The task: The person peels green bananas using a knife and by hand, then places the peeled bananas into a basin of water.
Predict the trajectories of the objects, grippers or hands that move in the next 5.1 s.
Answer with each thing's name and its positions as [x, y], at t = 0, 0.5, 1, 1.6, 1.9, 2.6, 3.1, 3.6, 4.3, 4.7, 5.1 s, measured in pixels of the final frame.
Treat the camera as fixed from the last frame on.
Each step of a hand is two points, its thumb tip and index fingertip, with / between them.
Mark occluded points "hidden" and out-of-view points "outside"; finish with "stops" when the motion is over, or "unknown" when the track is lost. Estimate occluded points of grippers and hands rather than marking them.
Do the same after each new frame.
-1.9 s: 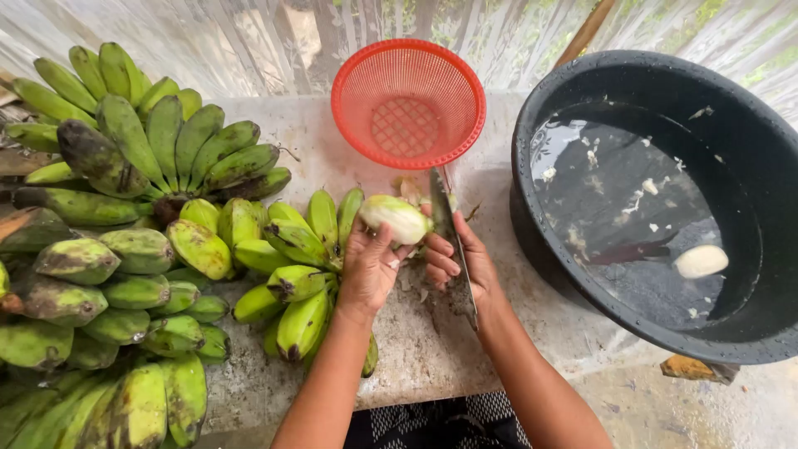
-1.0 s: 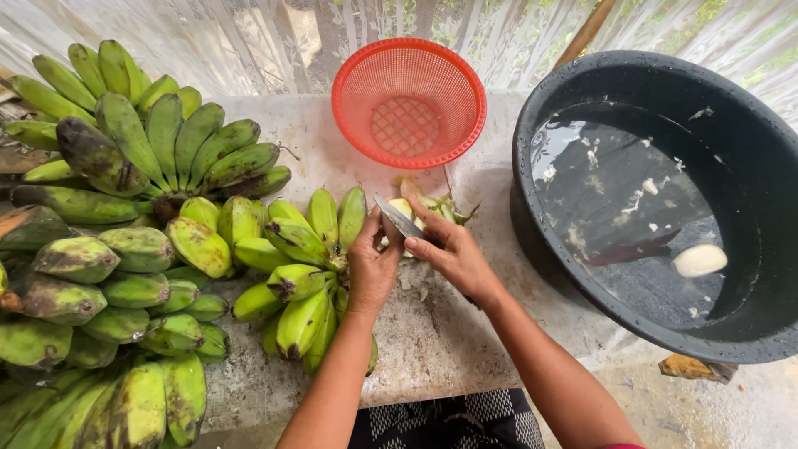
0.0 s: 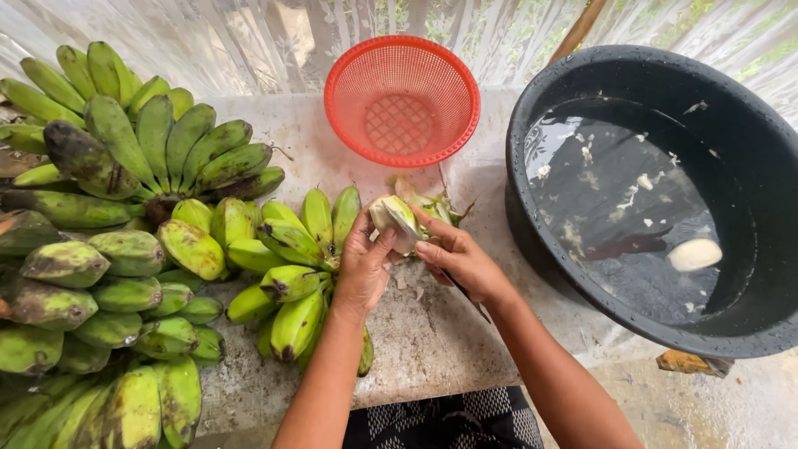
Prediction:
kitchen knife with dark handle: [436, 261] [440, 258] [456, 244] [425, 262] [427, 260] [429, 252] [432, 248] [430, 255] [427, 238] [433, 243] [454, 246]
left hand: [392, 230]/[388, 201] [399, 233]/[392, 202] [372, 223]/[364, 197] [372, 221]/[371, 205] [372, 219]/[380, 208] [375, 221]/[393, 213] [383, 229]/[377, 203] [384, 227]/[372, 197] [394, 227]/[387, 196] [406, 237]/[397, 198] [409, 238]/[401, 201]
right hand: [420, 248]/[411, 209] [424, 242]/[412, 217] [454, 219]/[435, 215] [408, 276]/[418, 213] [408, 279]/[413, 213] [413, 268]/[404, 222] [417, 262]/[414, 212] [420, 241]/[408, 214] [416, 248]/[416, 198] [421, 242]/[411, 210] [452, 214]/[438, 206]

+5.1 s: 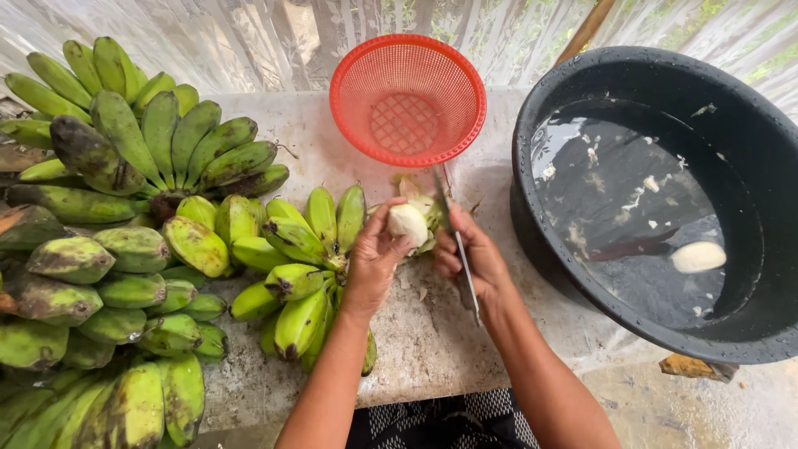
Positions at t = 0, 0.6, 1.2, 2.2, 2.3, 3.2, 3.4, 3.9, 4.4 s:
partly peeled pale banana: [407, 224] [410, 230] [386, 227] [387, 227] [387, 228] [387, 228] [387, 230] [391, 231] [389, 223]
kitchen knife with dark handle: [458, 244] [449, 255] [472, 255] [430, 256] [425, 259] [424, 254] [420, 277] [435, 265] [467, 251]
left hand: [413, 236]/[404, 199] [426, 249]/[405, 204] [354, 217]/[369, 209] [364, 217]/[375, 204] [364, 217]/[374, 203] [367, 218]/[376, 201] [371, 221]/[376, 201] [369, 218]/[380, 199] [362, 218]/[375, 195]
right hand: [456, 212]/[442, 204] [447, 231]/[433, 219] [458, 223]/[449, 207] [417, 265]/[416, 224] [419, 265]/[416, 226] [413, 266]/[408, 226] [414, 261]/[410, 232] [430, 243]/[419, 233] [453, 224]/[441, 212]

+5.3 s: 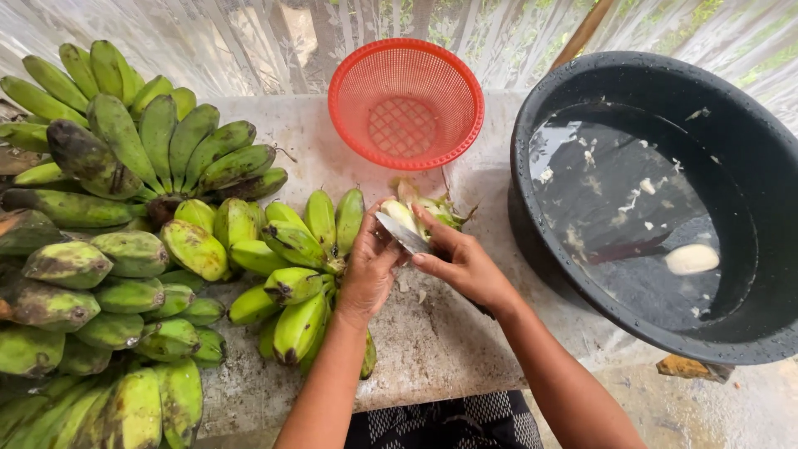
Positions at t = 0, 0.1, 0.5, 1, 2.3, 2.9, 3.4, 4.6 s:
left hand: [402, 234]/[393, 199] [401, 237]/[391, 202] [405, 240]/[397, 201] [408, 235]/[398, 200] [371, 218]/[377, 197] [374, 221]/[386, 203] [372, 222]/[374, 192] [380, 225]/[372, 191]
right hand: [413, 261]/[415, 210] [409, 261]/[411, 210] [426, 250]/[414, 211] [422, 246]/[408, 220] [425, 261]/[439, 212] [424, 270]/[415, 232] [428, 267]/[434, 215] [430, 237]/[412, 225]

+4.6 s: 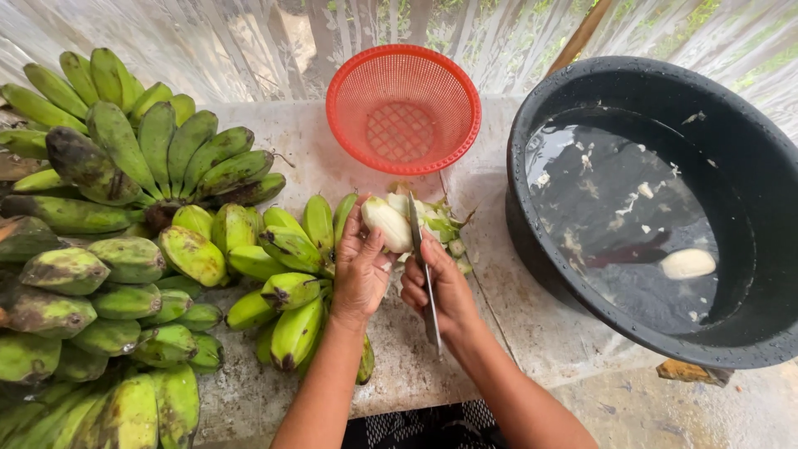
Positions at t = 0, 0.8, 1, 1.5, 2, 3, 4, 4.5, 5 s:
partly peeled pale banana: [388, 224] [403, 229] [387, 224] [381, 222] [384, 227] [395, 226] [396, 226] [398, 224] [404, 220]
kitchen knife with dark handle: [425, 271] [442, 259] [456, 247] [426, 264] [446, 259] [447, 210] [439, 220] [443, 219] [433, 242]
left hand: [376, 230]/[369, 196] [408, 239]/[400, 205] [375, 230]/[368, 195] [367, 226]/[366, 200] [365, 228]/[371, 201] [377, 205]/[398, 196] [385, 203]/[400, 196] stops
right hand: [427, 241]/[409, 229] [426, 222]/[409, 207] [445, 221]/[432, 221] [405, 280]/[408, 219] [444, 239]/[425, 224] [434, 206]/[438, 220] [433, 221]/[429, 227] [430, 221]/[435, 232] [419, 249]/[431, 249]

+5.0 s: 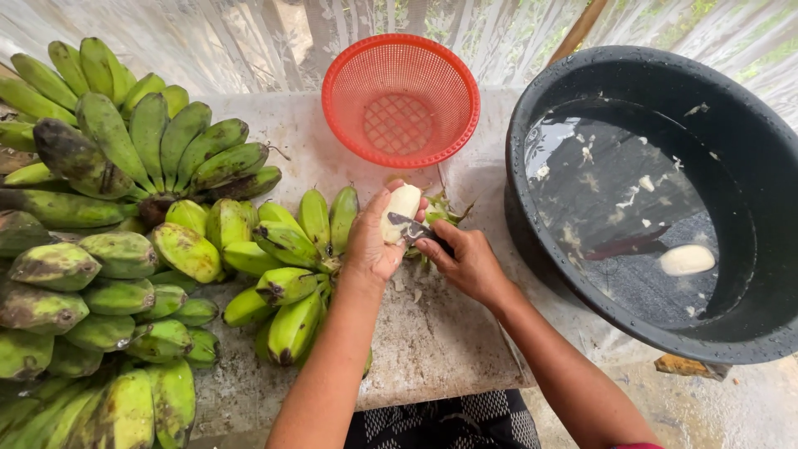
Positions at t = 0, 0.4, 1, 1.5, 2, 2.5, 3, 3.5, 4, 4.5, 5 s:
kitchen knife with dark handle: [430, 236] [431, 235] [433, 233] [426, 238] [435, 227] [426, 246] [442, 217] [448, 213] [446, 220] [431, 245] [422, 252]
right hand: [416, 243]/[428, 243] [423, 246]/[423, 227] [423, 243]/[434, 241] [417, 248]/[433, 242] [428, 239]/[437, 236] [416, 256]/[431, 247] [432, 221]/[425, 227] [441, 217]/[439, 231] [438, 228]/[435, 233] [417, 256]/[423, 256] [409, 262]/[426, 259]

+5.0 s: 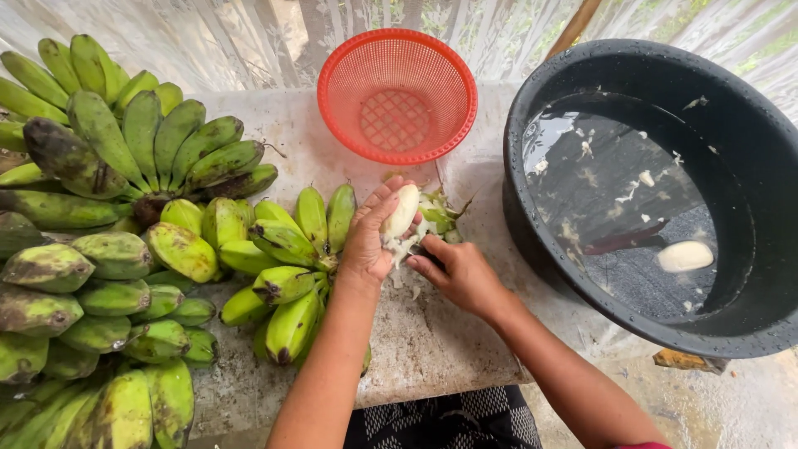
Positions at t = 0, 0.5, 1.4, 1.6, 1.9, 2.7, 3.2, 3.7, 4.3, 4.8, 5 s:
kitchen knife with dark handle: [421, 252] [435, 226] [438, 225] [427, 246] [435, 225] [457, 212] [426, 243] [430, 239] [446, 221] [435, 225] [432, 246]
left hand: [394, 199]/[398, 180] [395, 196]/[402, 179] [386, 194]/[401, 177] [390, 193]/[401, 176] [385, 194]/[400, 175] [380, 190]/[408, 182] [360, 191]/[408, 179] [376, 200]/[387, 165] [386, 200]/[380, 163] [374, 217]/[362, 159] [364, 209]/[354, 170]
right hand: [409, 262]/[425, 258] [424, 234]/[433, 246] [427, 234]/[439, 240] [410, 257]/[419, 251] [425, 238]/[437, 244] [446, 211]/[447, 227] [413, 253]/[426, 261] [416, 252]/[429, 253] [435, 229]/[441, 244] [423, 234]/[441, 243] [424, 258]/[428, 259]

